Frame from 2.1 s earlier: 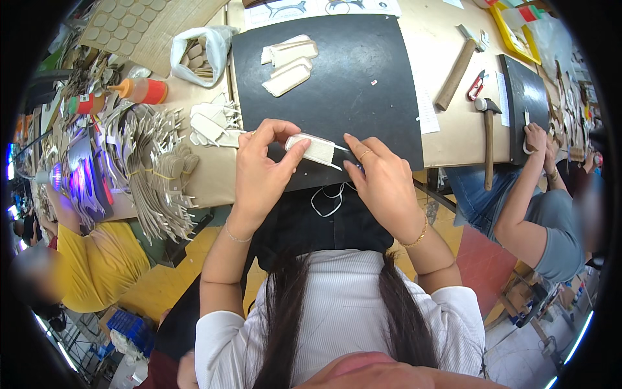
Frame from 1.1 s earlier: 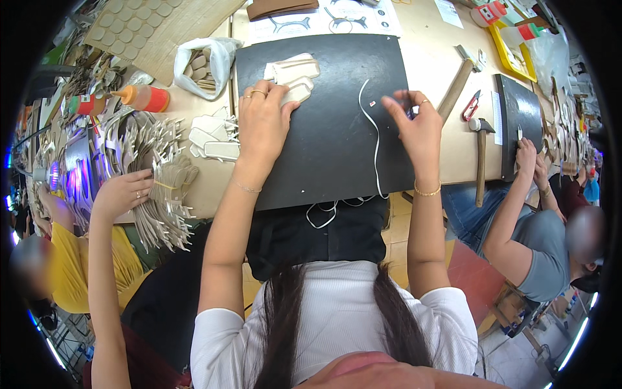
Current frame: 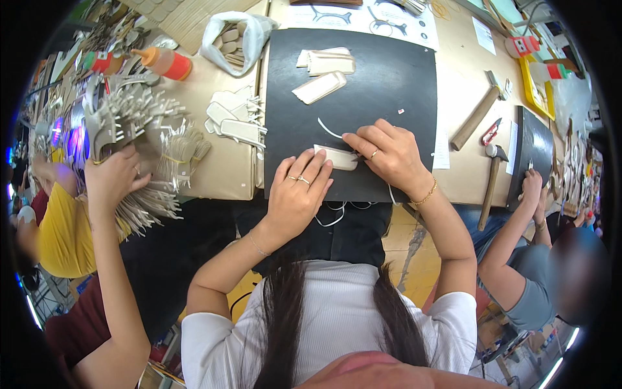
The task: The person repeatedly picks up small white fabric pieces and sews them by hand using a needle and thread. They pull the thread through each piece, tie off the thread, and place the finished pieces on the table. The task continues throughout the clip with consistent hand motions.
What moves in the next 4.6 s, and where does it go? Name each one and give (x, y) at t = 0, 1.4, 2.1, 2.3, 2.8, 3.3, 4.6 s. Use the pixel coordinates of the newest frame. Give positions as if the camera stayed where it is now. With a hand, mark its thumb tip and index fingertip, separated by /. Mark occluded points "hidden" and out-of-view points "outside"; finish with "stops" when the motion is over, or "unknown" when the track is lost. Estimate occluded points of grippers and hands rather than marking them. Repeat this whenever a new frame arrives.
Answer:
long thin white trim strip: (387, 183) (334, 212) stops
dark thread snips: (362, 158) hidden (382, 168) (381, 173) (370, 170) (365, 181) (373, 152)
left hand: (326, 181)/(328, 160) (322, 183)/(326, 164) (331, 177)/(349, 156) (331, 177)/(349, 156) (334, 174)/(348, 154) (335, 173)/(348, 153) (329, 171)/(332, 152)
right hand: (360, 147)/(349, 135) (371, 174)/(358, 156) (366, 169)/(369, 150) (367, 172)/(367, 155) (361, 166)/(365, 154) (367, 177)/(360, 160) (358, 152)/(357, 134)

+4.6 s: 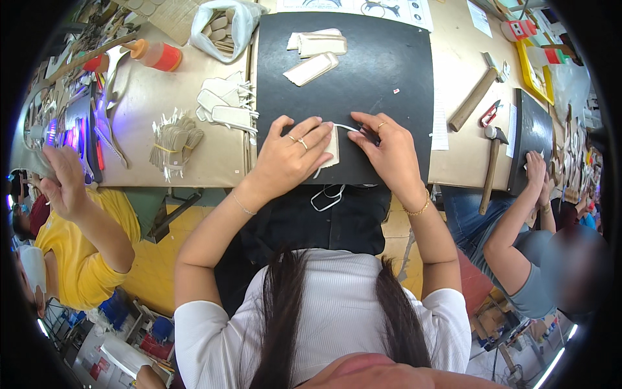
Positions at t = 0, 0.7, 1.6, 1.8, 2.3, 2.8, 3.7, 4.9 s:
white fabric tab: (329, 147) (337, 149) (337, 146) (337, 146) (334, 149) (332, 153) (332, 164) (238, 112)
long thin white trim strip: (328, 196) (327, 196) (328, 198) (329, 199) (331, 198) (333, 197) (331, 198) (358, 177)
dark thread snips: (369, 134) hidden hidden hidden hidden (388, 176) (367, 166) (384, 144)
left hand: (325, 154)/(327, 135) (326, 156)/(331, 136) (332, 156)/(335, 133) (333, 156)/(335, 133) (334, 155)/(331, 126) (333, 159)/(324, 136) (339, 169)/(325, 157) (360, 154)/(356, 157)
right hand: (353, 134)/(352, 116) (351, 154)/(343, 135) (366, 173)/(356, 152) (370, 177)/(359, 156) (370, 172)/(365, 150) (373, 175)/(384, 154) (364, 165)/(367, 152) (349, 142)/(353, 134)

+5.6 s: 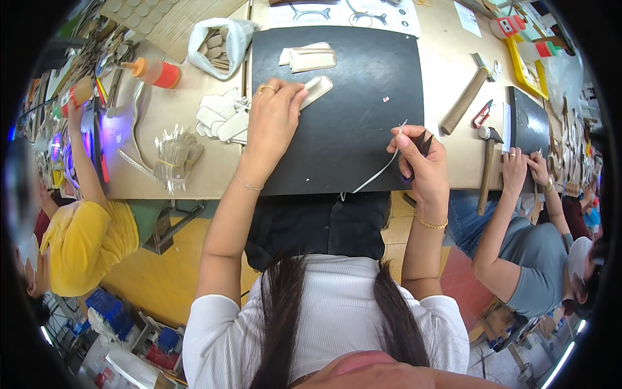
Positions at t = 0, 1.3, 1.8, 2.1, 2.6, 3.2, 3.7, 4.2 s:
white fabric tab: (309, 92) (333, 157) (333, 158) (339, 159) (338, 159) (345, 165) (339, 169) (340, 164)
long thin white trim strip: (377, 174) (364, 182) (365, 184) (378, 190) (359, 198) (361, 199) (363, 201) (349, 155)
dark thread snips: (420, 151) (355, 141) (355, 142) (384, 152) (378, 150) hidden hidden (365, 166)
left hand: (305, 98)/(298, 90) (331, 189)/(329, 163) (329, 189)/(328, 164) (329, 186)/(329, 162) (327, 182)/(339, 159) (327, 176)/(351, 155) (326, 164)/(344, 151) (331, 166)/(332, 146)
right hand: (397, 133)/(393, 129) (336, 146)/(343, 153) (338, 148)/(346, 156) (358, 153)/(370, 161) (360, 154)/(370, 159) (368, 183)/(362, 163) (371, 177)/(356, 155) (350, 163)/(350, 148)

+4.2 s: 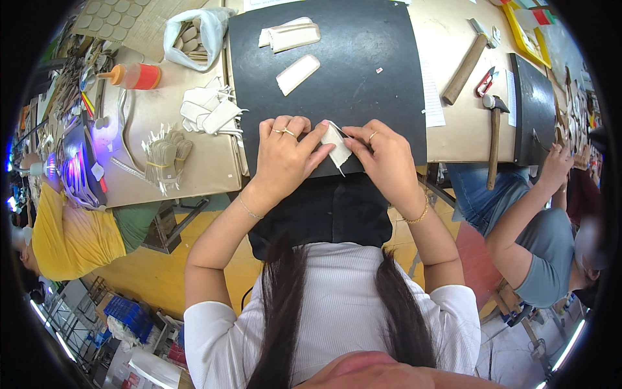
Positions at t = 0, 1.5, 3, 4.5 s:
white fabric tab: (335, 144) (326, 136) (285, 122) (221, 128)
long thin white trim strip: (345, 134) hidden (381, 57) (321, 121)
dark thread snips: (363, 144) hidden (355, 98) hidden
left hand: (327, 147)/(326, 125) (318, 139)/(317, 112) (263, 132)/(254, 120) (222, 226)/(218, 227)
right hand: (347, 142)/(345, 127) (358, 165)/(345, 143) (358, 101)/(358, 89) outside/(503, 2)

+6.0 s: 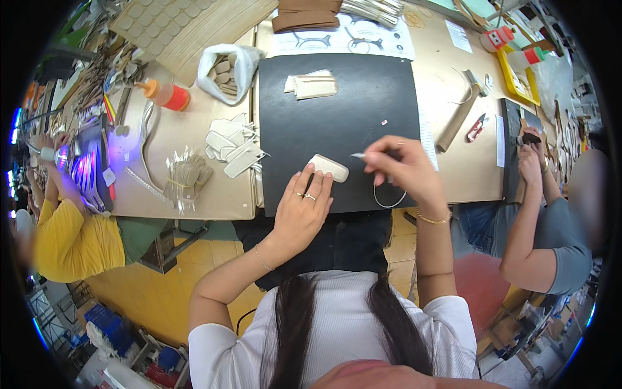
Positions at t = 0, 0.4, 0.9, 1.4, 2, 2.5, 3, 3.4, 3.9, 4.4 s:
white fabric tab: (328, 168) (329, 169) (329, 169) (331, 169) (337, 177) (336, 177) (334, 184) (338, 178) (336, 177) (322, 168)
long thin white trim strip: (387, 203) (412, 167) (413, 167) (416, 168) (402, 174) (402, 186) (404, 186) (348, 162) (416, 207) (405, 205)
dark thread snips: (387, 176) hidden hidden hidden (365, 188) (363, 182) (360, 176) (358, 171) hidden hidden
left hand: (327, 197)/(327, 174) (330, 201)/(328, 177) (330, 201)/(329, 175) (328, 198)/(326, 175) (321, 190)/(343, 166) (322, 187)/(342, 166) (322, 180)/(341, 164) (326, 180)/(328, 162) (325, 179)/(328, 161) (321, 175)/(328, 157)
right hand: (368, 155)/(368, 159) (332, 158)/(338, 162) (331, 159)/(339, 159) (351, 166)/(362, 171) (361, 188)/(358, 171) (364, 200)/(350, 171) (366, 197)/(349, 171) (353, 170)/(349, 151) (361, 192)/(346, 171) (350, 181)/(335, 163)

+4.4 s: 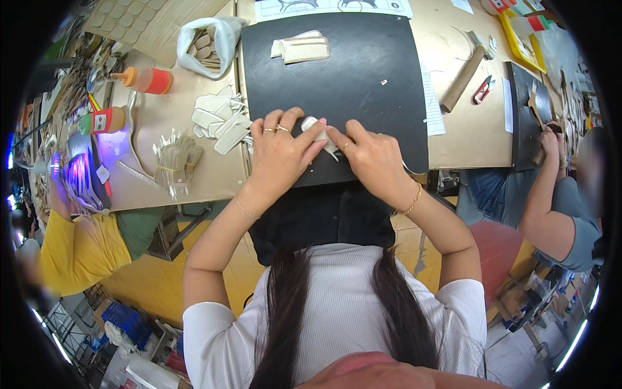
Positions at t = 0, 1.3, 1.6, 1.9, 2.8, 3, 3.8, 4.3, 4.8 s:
white fabric tab: (320, 135) (308, 156) (308, 161) (247, 135) hidden hidden (234, 139) stops
white fabric tab: (305, 51) (305, 51) (305, 51) (305, 51) (310, 48) (311, 48) (324, 151) (323, 159) (324, 159)
long thin white trim strip: (412, 171) (347, 144) (342, 146) (358, 146) (398, 148) (380, 143) (389, 118) (376, 117) (378, 115)
dark thread snips: hidden (357, 153) (347, 148) (393, 140) (409, 173) (402, 167) (362, 142) hidden hidden
left hand: (319, 143)/(325, 123) (310, 154)/(303, 150) (310, 161)/(304, 156) (241, 141)/(232, 133) (305, 59)/(300, 44) (308, 61)/(303, 46) (324, 174)/(325, 151) (317, 182)/(318, 162) (315, 183)/(319, 162)
right hand: (350, 147)/(333, 128) (358, 158)/(361, 143) (349, 155)/(350, 142) (384, 144)/(391, 130) (394, 172)/(408, 169) (388, 162)/(400, 162) (350, 133)/(338, 117) (345, 156)/(330, 145) (346, 157)/(336, 146)

